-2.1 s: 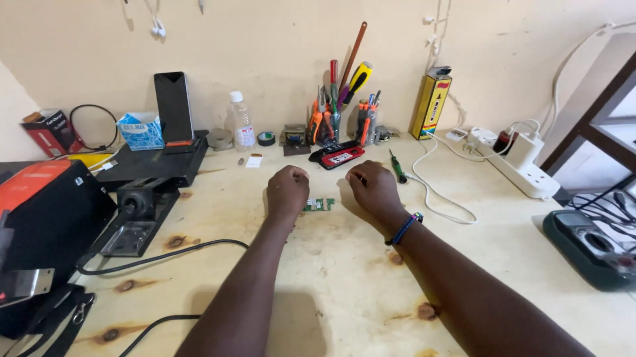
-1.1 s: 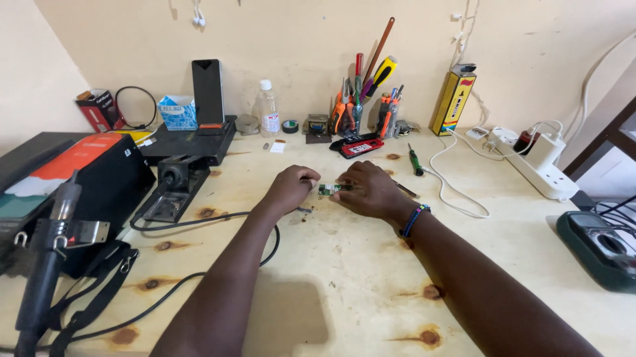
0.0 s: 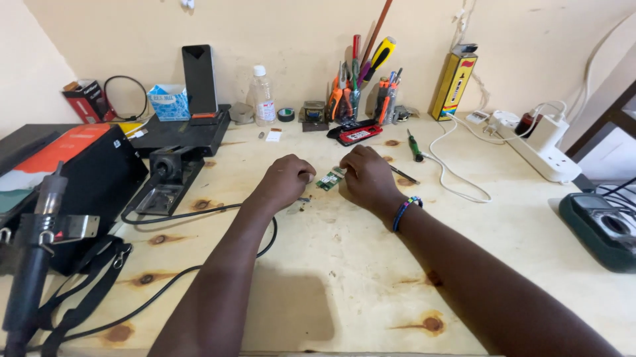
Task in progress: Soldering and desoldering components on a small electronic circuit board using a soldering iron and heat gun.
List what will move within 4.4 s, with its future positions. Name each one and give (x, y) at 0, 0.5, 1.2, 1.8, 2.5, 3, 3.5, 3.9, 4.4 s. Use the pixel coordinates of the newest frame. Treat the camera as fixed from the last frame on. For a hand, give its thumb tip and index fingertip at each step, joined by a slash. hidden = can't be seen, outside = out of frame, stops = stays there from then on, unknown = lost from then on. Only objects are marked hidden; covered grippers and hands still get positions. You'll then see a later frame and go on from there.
small green circuit board: (330, 179) (329, 170) (319, 149) (327, 147) (327, 147) (324, 149) (327, 148) (324, 149) (326, 158)
left hand: (311, 174)/(315, 174) (338, 185)/(320, 176) (321, 150)/(322, 153) (327, 149)/(325, 145) (326, 148)/(326, 144) (322, 149)/(324, 147) (325, 152)/(327, 148) (323, 152)/(324, 149) (327, 161)/(326, 161)
right hand: (350, 170)/(343, 169) (343, 179)/(336, 177) (333, 158)/(330, 155) (336, 161)/(336, 154) (336, 165)/(336, 157) (335, 165)/(335, 158) (333, 168)/(335, 157) (335, 165)/(334, 156) (379, 135)/(373, 134)

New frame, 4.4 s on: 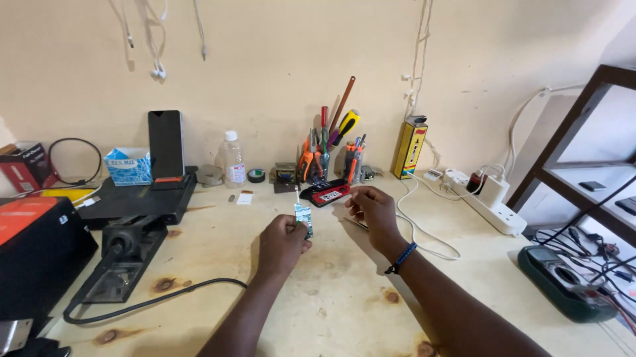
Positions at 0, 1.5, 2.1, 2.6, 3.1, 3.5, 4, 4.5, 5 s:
small green circuit board: (303, 219) (286, 217) (284, 214) (284, 213) (282, 212) (286, 215) stops
green toothbrush: (324, 145) (333, 222) (338, 229) (340, 230) (345, 229) (341, 224) (334, 223) (338, 221) (352, 219)
left hand: (306, 224)/(303, 223) (288, 216)/(287, 218) (286, 211)/(285, 215) (286, 214)/(283, 214) (284, 213)/(282, 214) (287, 215)/(284, 215) stops
right hand: (353, 195)/(347, 194) (316, 224)/(312, 208) (313, 224)/(305, 217) (316, 225)/(307, 221) (323, 223)/(313, 219) (322, 223)/(311, 221) (319, 224)/(308, 224) (323, 224)/(309, 225) (332, 223)/(319, 222)

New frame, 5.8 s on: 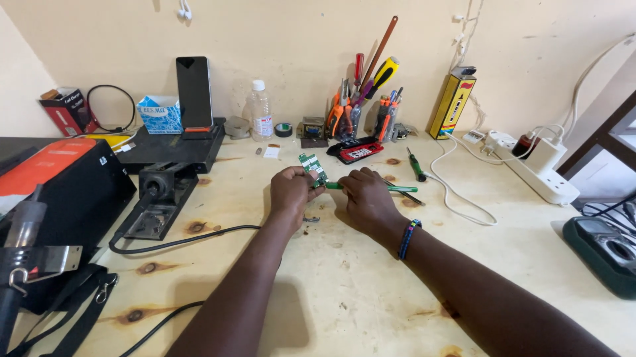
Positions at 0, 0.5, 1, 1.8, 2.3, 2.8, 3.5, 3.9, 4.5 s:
small green circuit board: (313, 170) (313, 169) (314, 169) (317, 171) (320, 172) (323, 175) (325, 176) (328, 173) (338, 195)
green toothbrush: (370, 187) (371, 184) (366, 184) (384, 187) (405, 184) (413, 183) stops
left hand: (314, 173)/(313, 171) (314, 172)/(313, 171) (315, 172)/(313, 172) (316, 174)/(314, 173) (319, 176)/(316, 176) (322, 177)/(317, 176) (326, 180)/(322, 177) (331, 177)/(328, 175) (313, 176)/(315, 180)
right hand: (347, 186)/(338, 188) (349, 182)/(339, 181) (344, 185)/(337, 185) (366, 184)/(353, 180) (383, 182)/(374, 173) (343, 189)/(339, 182) (344, 185)/(343, 182) (344, 180)/(340, 181) (349, 195)/(337, 187)

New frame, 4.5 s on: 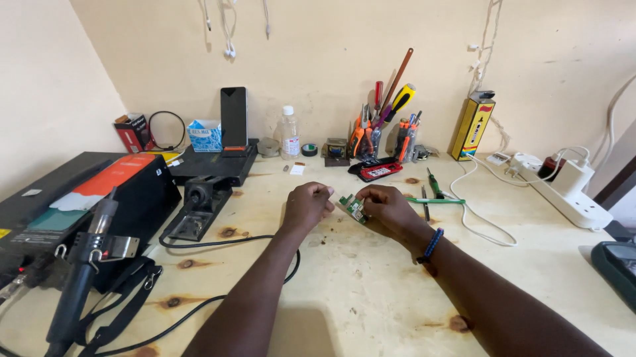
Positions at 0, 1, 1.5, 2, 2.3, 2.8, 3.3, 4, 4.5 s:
small green circuit board: (354, 208) (346, 215) stops
small metal transformer: (336, 150) (339, 149) (335, 149) (335, 174) (337, 194) (337, 197) (339, 201) stops
left hand: (332, 190)/(334, 194) (349, 154)/(337, 134) (339, 153)/(330, 141) (342, 184)/(331, 169) (349, 202)/(333, 189) (349, 206)/(334, 192) (352, 206)/(335, 195) (360, 208)/(336, 203) (353, 197)/(332, 208)
right hand: (364, 209)/(353, 201) (354, 210)/(360, 216) (355, 209)/(365, 218) (363, 224)/(354, 209) (354, 233)/(351, 217) (360, 214)/(359, 207) (357, 225)/(354, 217) (363, 216)/(357, 211) (360, 219)/(356, 213)

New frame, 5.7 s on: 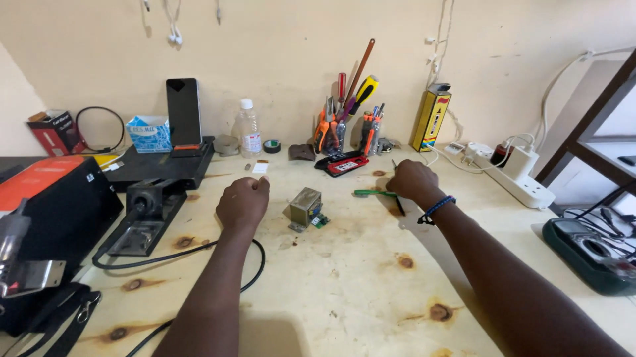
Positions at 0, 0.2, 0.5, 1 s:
black tweezers: (399, 203) (401, 187) (407, 150) (261, 146)
left hand: (265, 180)/(266, 195) (266, 181)/(267, 194) (219, 174)/(225, 186) (240, 178)/(244, 190)
right hand: (387, 187)/(397, 181) (395, 166)/(400, 167) (412, 142)/(413, 144) (279, 152)/(275, 149)

